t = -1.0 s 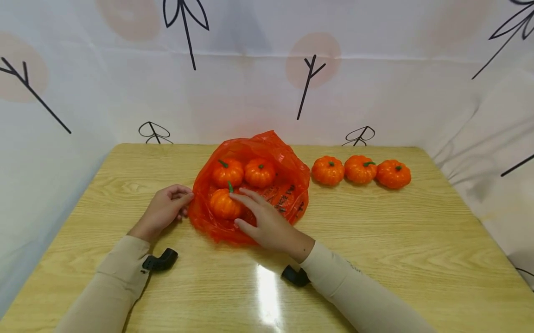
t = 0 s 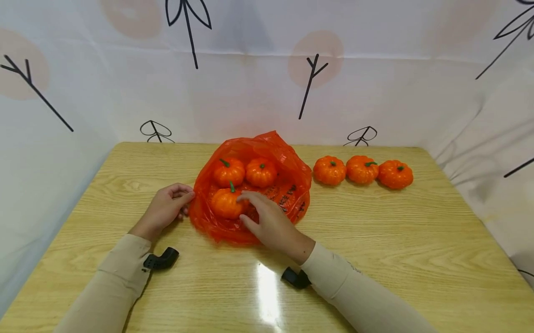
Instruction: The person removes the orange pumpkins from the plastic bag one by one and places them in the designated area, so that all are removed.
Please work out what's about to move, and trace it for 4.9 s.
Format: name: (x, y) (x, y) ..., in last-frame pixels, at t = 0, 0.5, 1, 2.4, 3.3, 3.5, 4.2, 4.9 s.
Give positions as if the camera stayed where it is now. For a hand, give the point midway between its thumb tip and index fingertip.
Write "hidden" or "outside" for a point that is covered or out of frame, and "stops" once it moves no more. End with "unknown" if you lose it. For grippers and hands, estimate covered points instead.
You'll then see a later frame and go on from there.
small orange pumpkin: (229, 203) (229, 203) (230, 204) (252, 195) (299, 187) (308, 186) (329, 190) (334, 190)
right hand: (245, 210) (244, 206) (244, 207) (270, 206) (317, 199) (326, 197) (345, 199) (351, 199)

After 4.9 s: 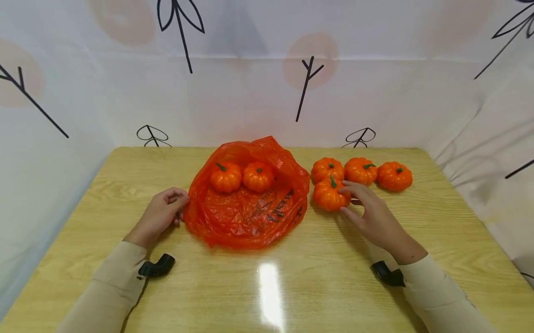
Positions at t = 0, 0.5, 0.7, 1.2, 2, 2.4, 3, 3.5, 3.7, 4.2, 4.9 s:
right hand: (349, 203) (350, 205) (349, 205) (346, 201) (307, 191) (287, 192) (273, 180) (261, 164) (259, 160) (261, 165) (266, 171)

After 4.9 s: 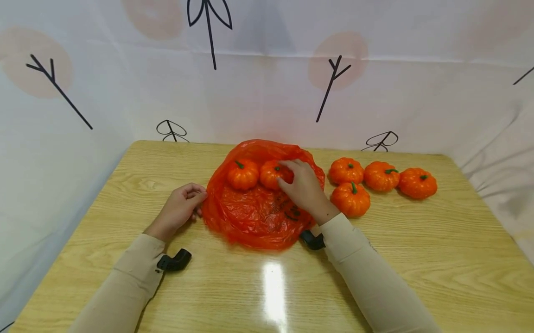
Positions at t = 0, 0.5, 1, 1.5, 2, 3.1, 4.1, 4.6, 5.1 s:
small orange pumpkin: (275, 175) (274, 176) (274, 178) (277, 185) (277, 191) (301, 194) (331, 192) (352, 191) (380, 184)
right hand: (284, 171) (283, 176) (284, 179) (289, 187) (291, 197) (318, 202) (350, 201) (369, 199) (397, 192)

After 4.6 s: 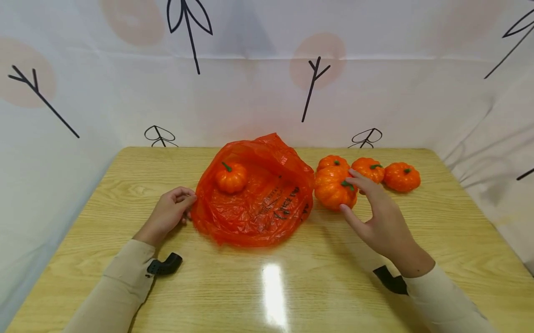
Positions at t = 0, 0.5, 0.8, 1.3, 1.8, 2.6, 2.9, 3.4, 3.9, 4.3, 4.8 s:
small orange pumpkin: (335, 187) (362, 179) (368, 179) (376, 184) (376, 190) (375, 195) stops
right hand: (352, 194) (379, 186) (386, 185) (394, 186) (393, 191) (390, 196) (389, 196) (385, 197) (382, 185) (363, 177) (327, 175)

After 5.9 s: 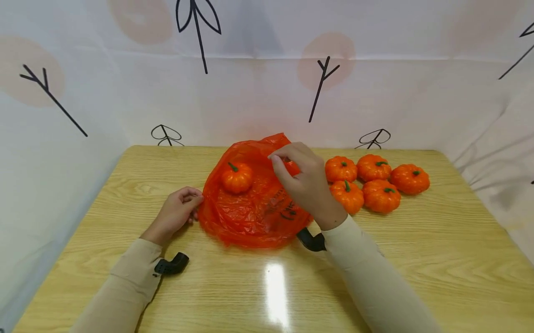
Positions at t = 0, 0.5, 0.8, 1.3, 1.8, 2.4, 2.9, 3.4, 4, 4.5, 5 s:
small orange pumpkin: (237, 178) (237, 178) (237, 178) (237, 178) (236, 178) (235, 182) (235, 183) (238, 181) (247, 182) (258, 187) (268, 190)
right hand: (279, 159) (256, 156) (248, 166) (245, 173) (248, 175) (246, 179) (245, 182) (249, 182) (260, 185) (273, 191) (282, 196)

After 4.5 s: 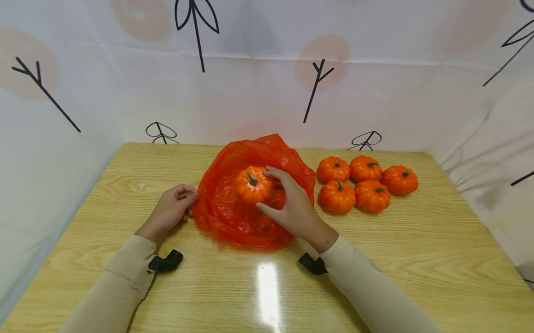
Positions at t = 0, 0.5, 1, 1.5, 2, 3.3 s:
small orange pumpkin: (254, 185) (263, 189) (274, 193) (286, 197) (305, 205) (340, 228)
right hand: (268, 189) (277, 194) (287, 198) (299, 198) (320, 206) (350, 227)

